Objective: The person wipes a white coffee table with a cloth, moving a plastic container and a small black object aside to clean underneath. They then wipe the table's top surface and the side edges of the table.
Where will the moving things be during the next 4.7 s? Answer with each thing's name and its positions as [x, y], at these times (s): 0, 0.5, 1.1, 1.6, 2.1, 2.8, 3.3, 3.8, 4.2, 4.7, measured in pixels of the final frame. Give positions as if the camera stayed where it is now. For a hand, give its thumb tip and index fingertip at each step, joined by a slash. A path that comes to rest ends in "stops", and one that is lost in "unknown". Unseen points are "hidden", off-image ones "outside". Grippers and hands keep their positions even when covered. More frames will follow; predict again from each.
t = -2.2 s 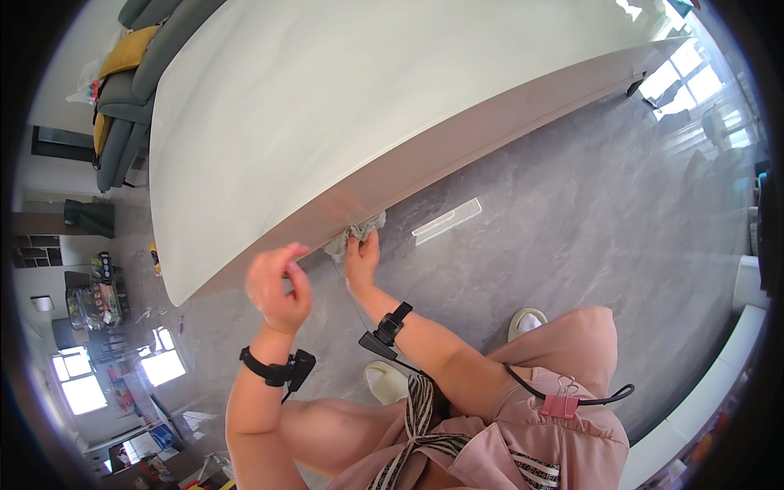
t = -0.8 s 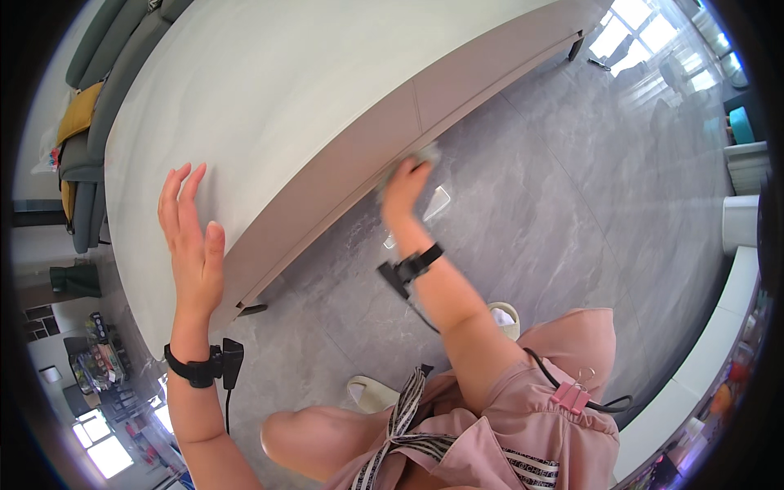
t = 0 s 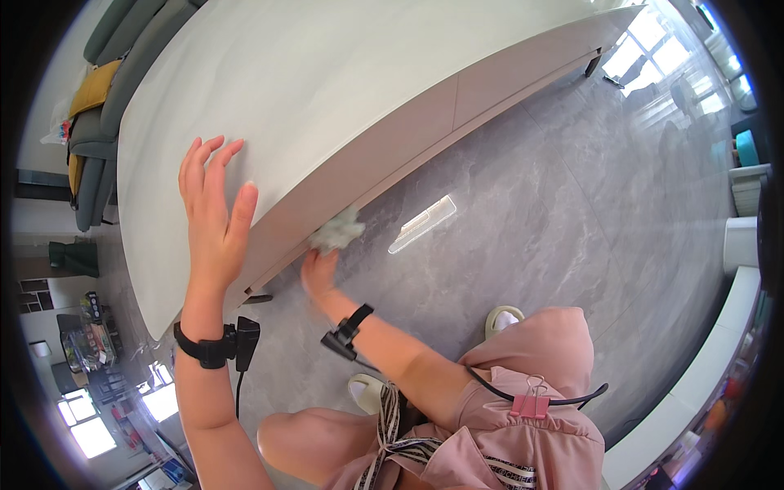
pale green cloth: [338, 230] [407, 183] [506, 127] [472, 137] [525, 105] [565, 76] [553, 79] [581, 64] [519, 91] [451, 135]
left hand: [251, 186]/[238, 148] [235, 188]/[227, 151] [237, 180]/[228, 145] [459, 129]/[477, 78] [563, 61]/[569, 7] [557, 55]/[563, 9] [549, 55]/[554, 7] [553, 55]/[561, 8] [552, 54]/[563, 7] [556, 49]/[570, 7]
right hand: [310, 244]/[322, 224] [385, 190]/[409, 175] [498, 131]/[509, 124] [455, 134]/[467, 127] [512, 103]/[517, 99] [548, 75]/[555, 73] [542, 79]/[558, 76] [570, 59]/[573, 60] [499, 91]/[507, 87] [429, 131]/[450, 116]

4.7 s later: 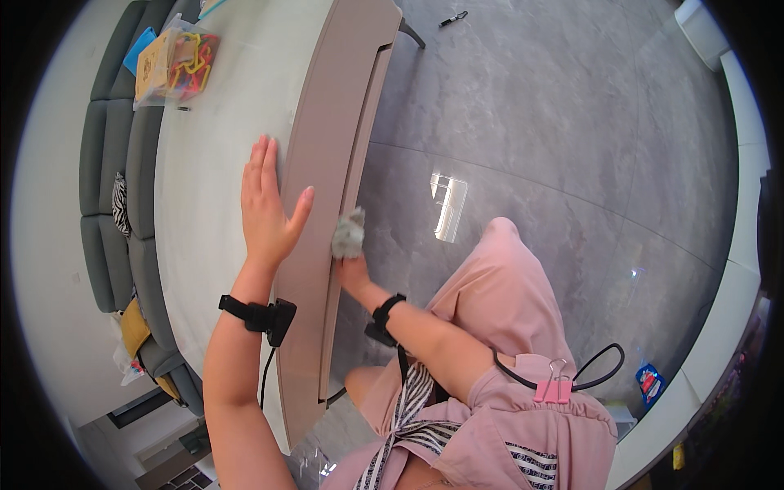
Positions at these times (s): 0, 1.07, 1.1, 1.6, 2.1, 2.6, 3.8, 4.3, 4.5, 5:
pale green cloth: [349, 235] [383, 142] [390, 115] [388, 96] [382, 112] [365, 274] [303, 256] [387, 75] [397, 116] [373, 122]
left hand: [304, 187]/[273, 140] [297, 200]/[267, 150] [299, 198]/[269, 147] [301, 198]/[271, 149] [300, 195]/[269, 151] [300, 179]/[272, 143] [271, 177]/[274, 140] [279, 183]/[275, 143] [284, 185]/[273, 148] [285, 176]/[272, 142]
right hand: [334, 248]/[337, 225] [366, 139]/[376, 126] [369, 128]/[381, 115] [374, 115]/[380, 111] [371, 127]/[377, 121] [355, 283]/[361, 269] [303, 278]/[289, 258] [387, 86]/[386, 72] [407, 108]/[402, 93] [389, 133]/[370, 117]

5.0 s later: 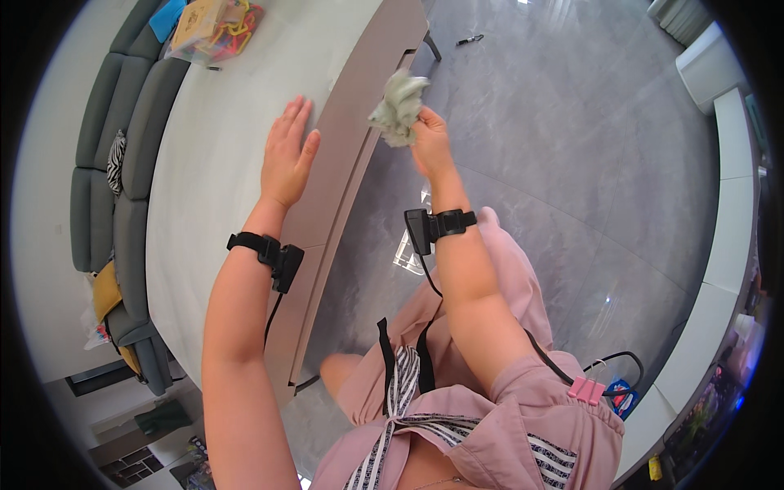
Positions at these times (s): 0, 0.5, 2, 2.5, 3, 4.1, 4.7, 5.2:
pale green cloth: [398, 108] [390, 138] [382, 193] [319, 219] [300, 273] [336, 198] [324, 254] [364, 182]
right hand: [409, 120]/[396, 103] [407, 118]/[405, 112] [395, 189]/[398, 186] [319, 224]/[327, 203] [304, 284]/[297, 258] [333, 219]/[343, 184] [321, 266]/[329, 239] [359, 192]/[375, 173]

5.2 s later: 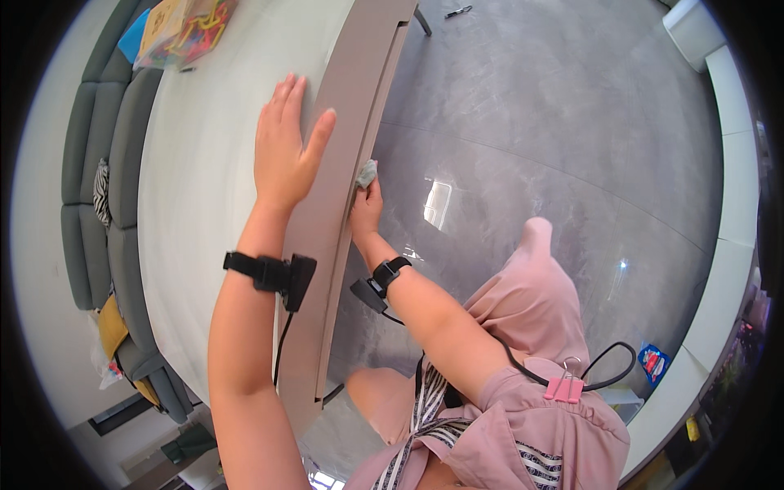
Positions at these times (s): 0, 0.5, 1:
pale green cloth: [366, 175] [399, 88] [375, 71]
left hand: [331, 115]/[301, 80] [330, 152]/[309, 107] [340, 184]/[315, 131]
right hand: [363, 186]/[377, 163] [398, 94]/[402, 81] [376, 78]/[382, 61]

